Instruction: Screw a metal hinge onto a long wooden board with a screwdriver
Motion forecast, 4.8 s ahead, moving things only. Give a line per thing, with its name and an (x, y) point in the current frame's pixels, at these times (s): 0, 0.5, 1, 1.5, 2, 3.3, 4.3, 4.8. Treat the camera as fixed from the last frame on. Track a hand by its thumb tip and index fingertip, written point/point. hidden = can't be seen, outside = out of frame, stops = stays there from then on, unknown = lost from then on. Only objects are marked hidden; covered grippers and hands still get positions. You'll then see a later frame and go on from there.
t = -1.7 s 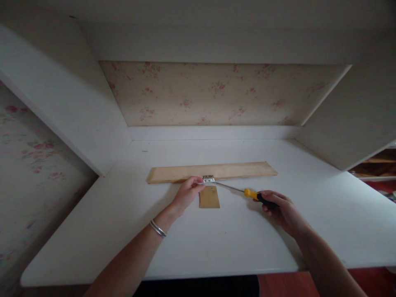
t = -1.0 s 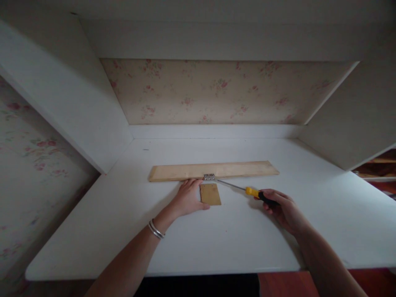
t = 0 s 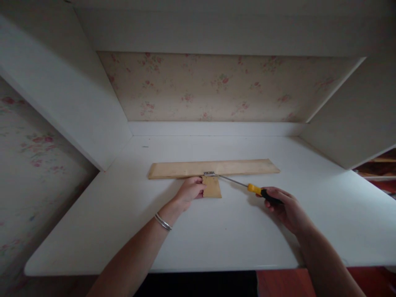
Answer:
yellow and black screwdriver: (254, 189) (258, 189) (250, 189) (241, 183) (238, 182) (239, 183) (242, 179) (238, 160)
right hand: (267, 191)/(263, 191) (273, 193)/(268, 191) (263, 190)/(258, 189) (254, 185)/(250, 184) (251, 183)/(247, 183) (251, 184)/(248, 183) (254, 184)/(252, 179) (252, 147)/(256, 142)

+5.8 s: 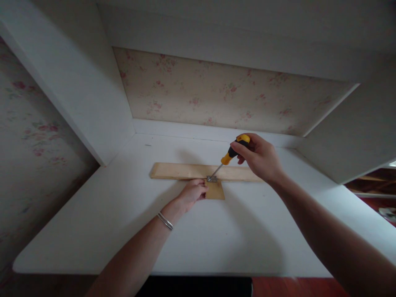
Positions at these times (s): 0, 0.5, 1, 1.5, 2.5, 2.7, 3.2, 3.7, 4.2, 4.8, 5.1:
yellow and black screwdriver: (226, 159) (225, 159) (226, 159) (228, 159) (228, 159) (228, 158) (229, 159) (217, 162) (212, 160) stops
right hand: (233, 144)/(235, 145) (232, 144)/(234, 145) (233, 144)/(235, 146) (236, 143)/(237, 145) (236, 143)/(238, 145) (237, 143)/(239, 145) (238, 143)/(240, 144) (217, 151)/(217, 141) (209, 149)/(206, 136) (212, 149)/(209, 140) (210, 150)/(210, 141)

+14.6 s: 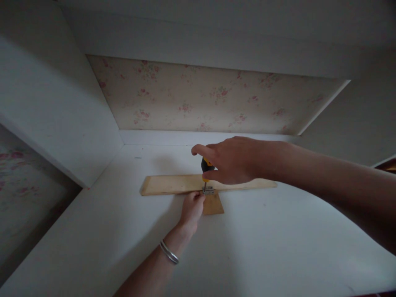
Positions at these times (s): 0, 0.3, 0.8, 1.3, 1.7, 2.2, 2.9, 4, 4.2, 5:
right hand: (202, 174)/(201, 157) (202, 170)/(199, 155) (207, 173)/(202, 166) (200, 171)/(203, 160) (200, 172)/(202, 157) (200, 171)/(208, 158) (203, 174)/(202, 158) (199, 171)/(204, 158) (200, 174)/(206, 160) (200, 173)/(202, 158)

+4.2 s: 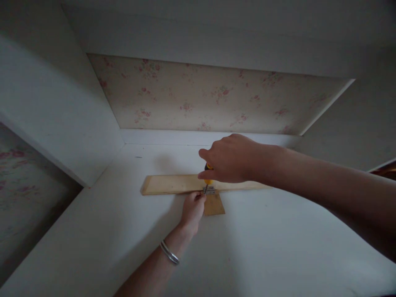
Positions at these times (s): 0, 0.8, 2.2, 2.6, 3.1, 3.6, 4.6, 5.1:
right hand: (201, 175)/(207, 161) (201, 174)/(203, 159) (204, 175)/(204, 162) (201, 175)/(205, 164) (202, 176)/(202, 163) (201, 174)/(205, 162) (201, 174)/(201, 165) (201, 177)/(199, 167)

